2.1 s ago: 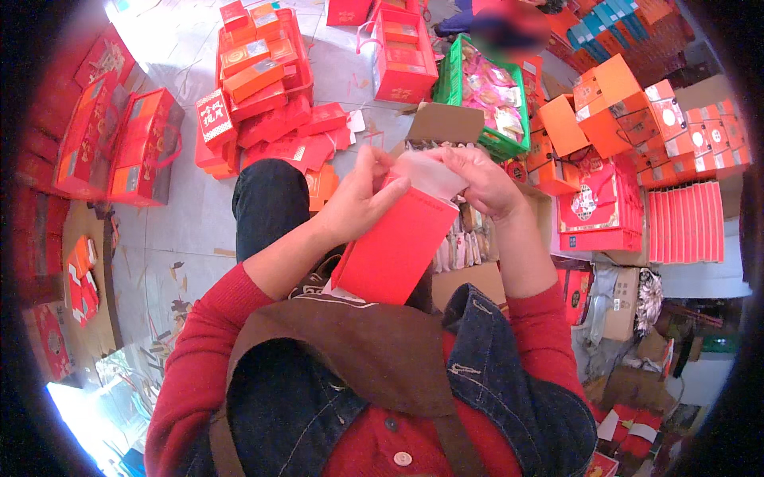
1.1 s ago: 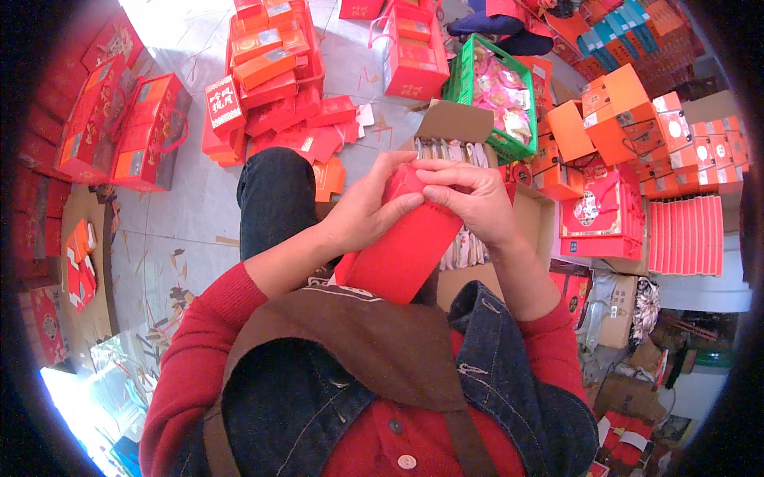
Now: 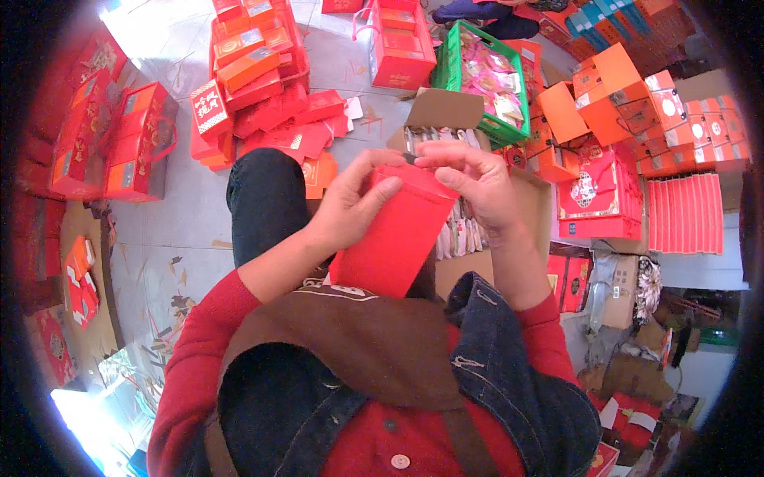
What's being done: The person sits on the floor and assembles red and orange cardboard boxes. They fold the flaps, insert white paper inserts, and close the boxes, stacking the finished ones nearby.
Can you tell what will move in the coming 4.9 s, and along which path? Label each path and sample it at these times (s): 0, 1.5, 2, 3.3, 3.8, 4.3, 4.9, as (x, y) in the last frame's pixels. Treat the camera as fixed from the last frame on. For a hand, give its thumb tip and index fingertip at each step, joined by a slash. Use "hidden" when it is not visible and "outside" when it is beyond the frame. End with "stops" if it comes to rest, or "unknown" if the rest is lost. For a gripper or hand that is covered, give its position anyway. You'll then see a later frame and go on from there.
red cardboard box: (394, 231) (389, 236) (391, 240) (364, 214) (291, 168) (305, 165) (309, 159)
plastic-wrapped mooncake: hidden hidden hidden hidden hidden (474, 164) (401, 134)
left hand: (395, 183)/(399, 163) (397, 191)/(397, 167) (399, 198)/(401, 179) (372, 197)/(383, 146) (233, 145)/(247, 143) (234, 152)/(243, 144) (229, 160)/(240, 143)
right hand: (436, 173)/(429, 154) (429, 212)/(427, 182) (425, 208)/(420, 183) (423, 177)/(416, 170) (435, 210)/(441, 202) (480, 175)/(483, 159) (440, 147)/(436, 104)

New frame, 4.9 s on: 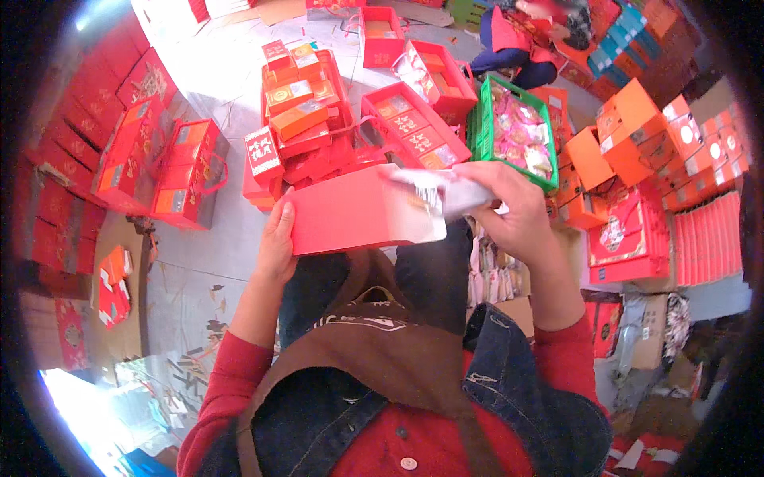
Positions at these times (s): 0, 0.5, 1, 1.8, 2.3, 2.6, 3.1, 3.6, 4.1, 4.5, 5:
red cardboard box: (358, 210) (372, 210) (376, 153) (372, 266) (385, 273) (386, 270) (384, 273) (384, 275) (390, 278) (382, 274) (383, 275)
left hand: (287, 204)/(296, 190) (314, 199)/(336, 195) (314, 192)/(312, 181) (346, 236)/(357, 232) (373, 228)/(356, 210) (391, 240)/(368, 208) (389, 243)/(376, 216) (381, 243)/(374, 225) (385, 248)/(380, 229) (373, 241)/(370, 227) (386, 256)/(384, 234)
right hand: (471, 203)/(467, 168) (455, 225)/(426, 206) (385, 207)/(417, 160) (394, 242)/(390, 227) (424, 203)/(404, 196) (394, 233)/(387, 215) (395, 231)/(387, 215) (413, 225)/(403, 213) (418, 236)/(412, 228) (405, 233)/(400, 224) (401, 230)/(397, 225)

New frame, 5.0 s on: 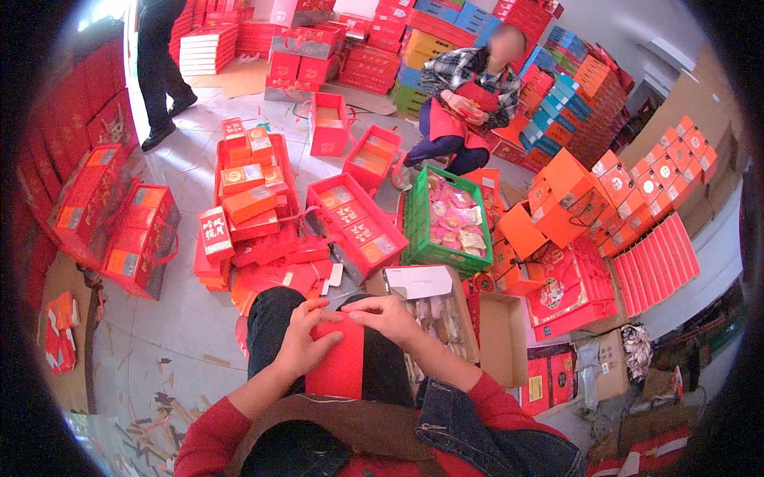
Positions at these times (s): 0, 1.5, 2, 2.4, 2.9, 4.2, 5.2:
red cardboard box: (337, 355) (338, 358) (331, 353) (324, 324) (341, 303) (243, 167) (243, 167)
left hand: (339, 338)/(336, 319) (330, 333)/(319, 313) (314, 329)/(301, 318) (307, 330)/(301, 314) (323, 341)/(311, 312) (219, 185)/(216, 186) (271, 306)/(268, 303)
right hand: (351, 314)/(347, 311) (347, 321)/(337, 316) (338, 381)/(340, 360) (327, 351)/(337, 334) (341, 332)/(343, 318) (317, 257)/(314, 250) (311, 248)/(309, 240)

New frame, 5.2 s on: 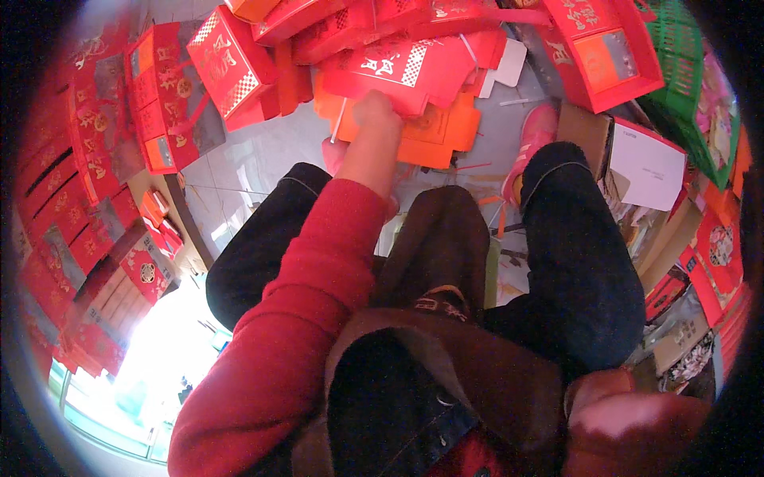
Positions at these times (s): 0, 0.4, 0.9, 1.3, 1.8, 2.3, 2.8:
red cardboard box with printed characters: (392, 72) (381, 69) (419, 213) outside outside (557, 451) (568, 440)
left hand: (386, 107)/(381, 100) (359, 85)/(354, 77) (385, 287)/(329, 224) outside outside (527, 447)/outside (562, 449)/(596, 465)
right hand: (468, 73)/(461, 47) (540, 280)/(544, 259) (485, 295)/(492, 248) outside outside outside (587, 465)/(645, 446)

